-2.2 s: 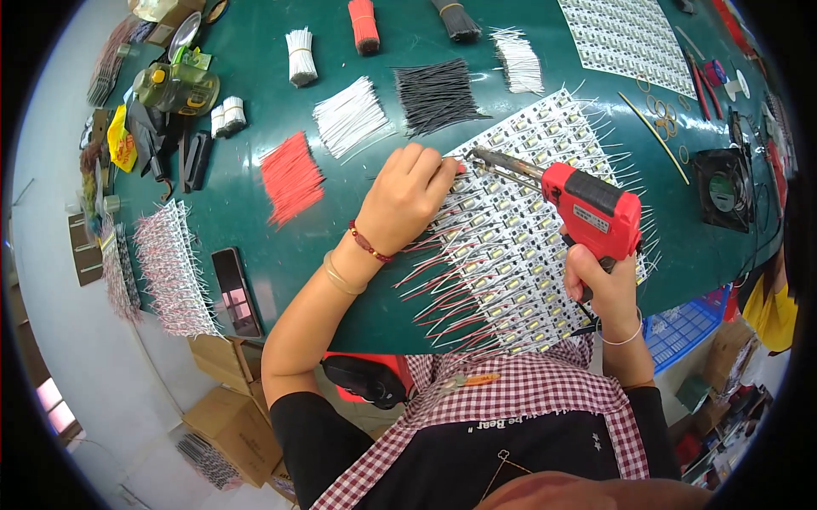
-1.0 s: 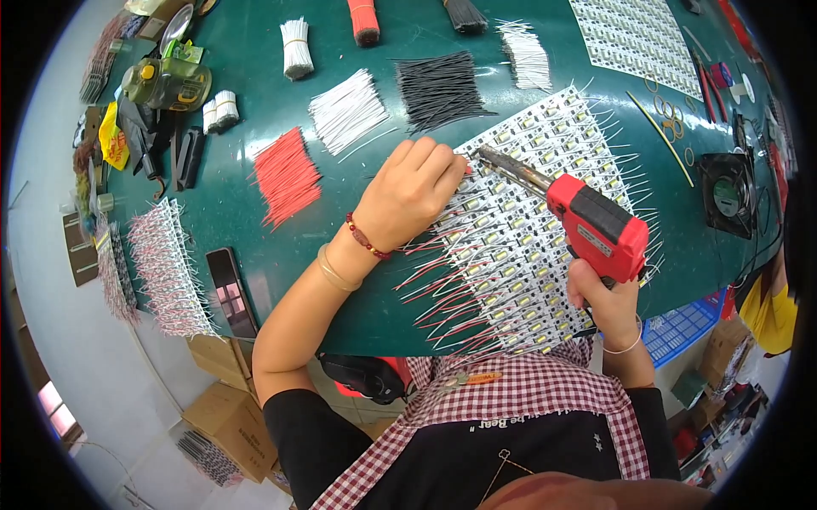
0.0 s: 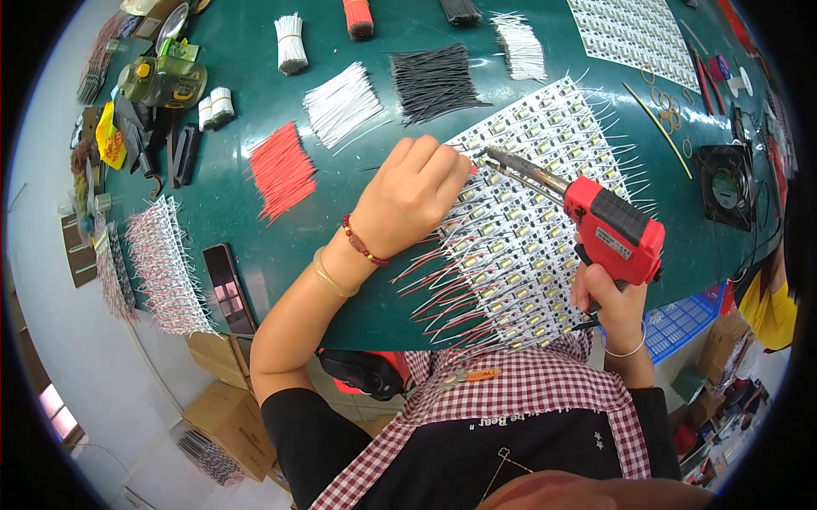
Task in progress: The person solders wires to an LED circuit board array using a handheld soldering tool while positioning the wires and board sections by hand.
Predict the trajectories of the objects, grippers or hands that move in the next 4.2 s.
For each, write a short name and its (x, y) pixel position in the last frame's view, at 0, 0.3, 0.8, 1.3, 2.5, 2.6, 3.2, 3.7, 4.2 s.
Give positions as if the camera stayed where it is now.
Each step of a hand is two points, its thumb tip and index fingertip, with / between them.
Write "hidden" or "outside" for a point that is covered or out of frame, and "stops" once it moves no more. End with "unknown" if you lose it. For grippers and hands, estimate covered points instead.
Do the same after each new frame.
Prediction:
red soldering gun: (603, 221) (595, 228) (596, 231) (599, 229) (599, 220) (589, 220) (623, 229) (608, 245) (596, 248)
right hand: (582, 270)/(580, 257) (572, 280)/(575, 249) (568, 285)/(573, 256) (575, 278)/(577, 254) (577, 273)/(578, 249) (576, 264)/(570, 244) (606, 274)/(595, 239) (589, 287)/(581, 284) (579, 285)/(575, 283)

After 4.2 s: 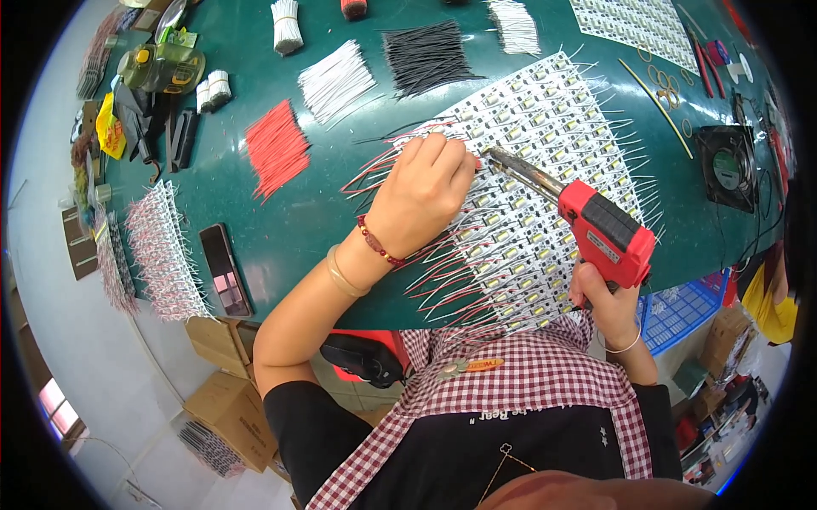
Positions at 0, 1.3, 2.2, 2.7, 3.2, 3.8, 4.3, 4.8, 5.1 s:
red soldering gun: (596, 223) (598, 228) (602, 249) (600, 258) (613, 261) (602, 273) (604, 275) (612, 287) (600, 289)
left hand: (463, 172)/(458, 167) (459, 175)/(468, 160) (467, 193)/(479, 175) (472, 191)/(473, 180) (470, 195)/(478, 177) (481, 213)/(492, 194) (481, 212)/(491, 195) (487, 226)/(503, 207) (485, 226)/(499, 205)
right hand: (580, 262)/(576, 260) (573, 276)/(575, 254) (579, 289)/(577, 289) (575, 295)/(571, 294) (586, 301)/(587, 261) (578, 312)/(577, 286) (574, 315)/(573, 293) (583, 323)/(585, 284) (575, 327)/(570, 315)

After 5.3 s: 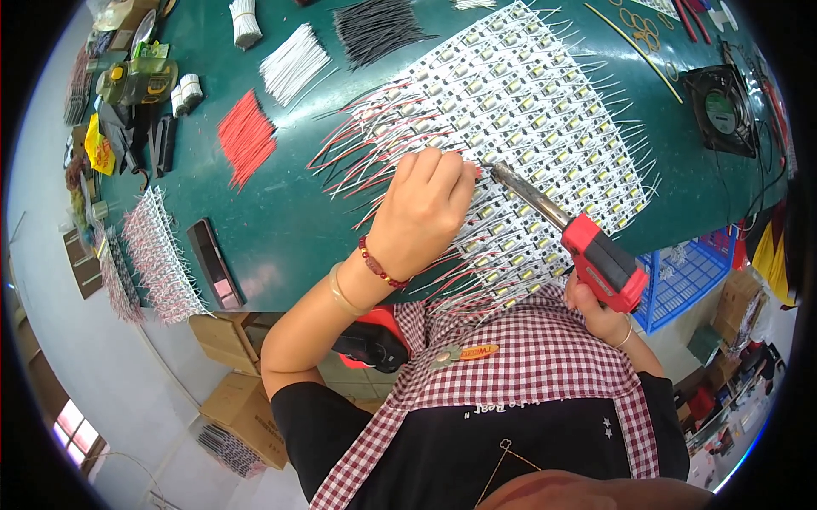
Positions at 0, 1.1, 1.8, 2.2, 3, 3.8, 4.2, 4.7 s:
red soldering gun: (592, 250) (590, 249) (611, 260) (597, 265) (586, 266) (602, 267) (601, 268) (589, 278)
left hand: (457, 189)/(470, 166) (464, 184)/(467, 169) (465, 202)/(481, 175) (469, 203)/(482, 182) (468, 204)/(483, 181) (454, 200)/(470, 186) (469, 218)/(491, 200) (472, 217)/(491, 198)
right hand: (567, 291)/(566, 280) (559, 291)/(560, 277) (586, 300)/(576, 250) (563, 298)/(562, 282) (560, 297)/(561, 285) (566, 295)/(566, 277) (571, 297)/(568, 280) (563, 305)/(565, 293)

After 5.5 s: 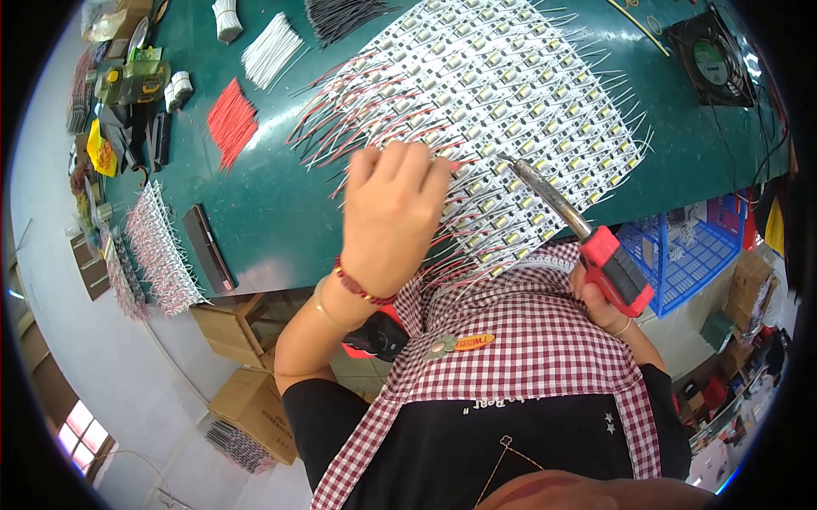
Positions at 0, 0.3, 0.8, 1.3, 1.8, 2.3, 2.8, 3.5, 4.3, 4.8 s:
red soldering gun: (608, 259) (608, 260) (596, 267) (603, 270) (612, 273) (602, 277) (607, 282) stops
left hand: (435, 183)/(439, 167) (442, 194)/(451, 173) (463, 196)/(480, 179) (471, 193)/(482, 176) (453, 191)/(465, 177) (479, 209)/(494, 192) (479, 206)/(496, 191) (486, 221)/(506, 202) (489, 218)/(505, 202) (493, 215)/(502, 203)
right hand: (572, 287)/(573, 274) (575, 288)/(574, 276) (572, 287)/(573, 276) (571, 289)/(571, 277) (575, 296)/(578, 286) (573, 293)/(577, 283) (579, 300)/(579, 285) (580, 308)/(582, 300) (578, 303)/(579, 289) (580, 299)/(580, 289)

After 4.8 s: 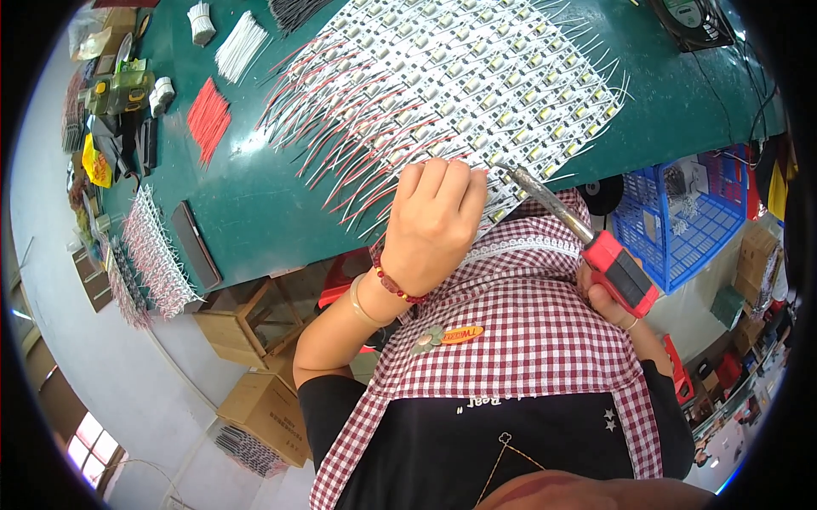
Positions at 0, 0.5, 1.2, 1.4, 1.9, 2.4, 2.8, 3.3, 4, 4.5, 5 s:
red soldering gun: (610, 261) (596, 241) (624, 211) (625, 209) (631, 229) (618, 262) (613, 270) (613, 275) (610, 274) (616, 277) (615, 264)
left hand: (473, 189)/(482, 175) (467, 198)/(475, 175) (461, 212)/(475, 198) (478, 211)/(489, 197) (477, 208)/(487, 190) (480, 213)/(499, 202) (480, 215)/(500, 203) (488, 221)/(499, 199) (481, 217)/(503, 202) (480, 219)/(501, 204) (466, 202)/(486, 191)
right hand: (581, 278)/(580, 266) (571, 273)/(573, 262) (612, 249)/(591, 247) (616, 247)/(594, 226) (616, 269)/(597, 220) (596, 296)/(592, 286) (587, 300)/(590, 290) (593, 302)/(591, 291) (587, 301)/(590, 285) (591, 302)/(591, 287) (587, 290)/(587, 279)

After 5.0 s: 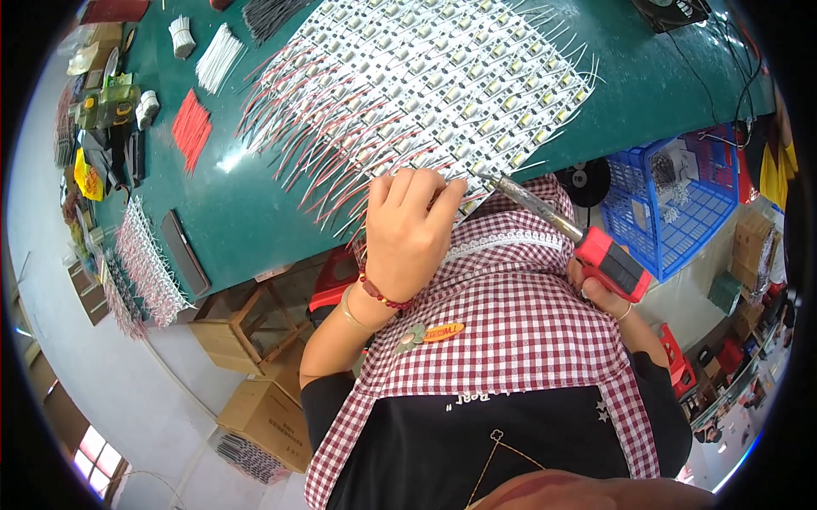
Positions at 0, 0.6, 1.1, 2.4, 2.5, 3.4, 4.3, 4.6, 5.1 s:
red soldering gun: (603, 255) (591, 259) (596, 262) (646, 198) (649, 190) (607, 27) (614, 53) stops
left hand: (441, 198)/(460, 185) (444, 198)/(464, 184) (445, 199)/(463, 183) (444, 197)/(461, 182) (443, 196)/(460, 180) (335, 11)/(322, 5) (351, 11)/(345, 4) (336, 8)/(339, 6) (319, 33)/(317, 30)
right hand: (574, 282)/(574, 272) (571, 286)/(571, 271) (571, 290)/(570, 265) (640, 242)/(602, 198) (644, 234)/(604, 189) (615, 49)/(582, 37) (609, 76)/(583, 63) stops

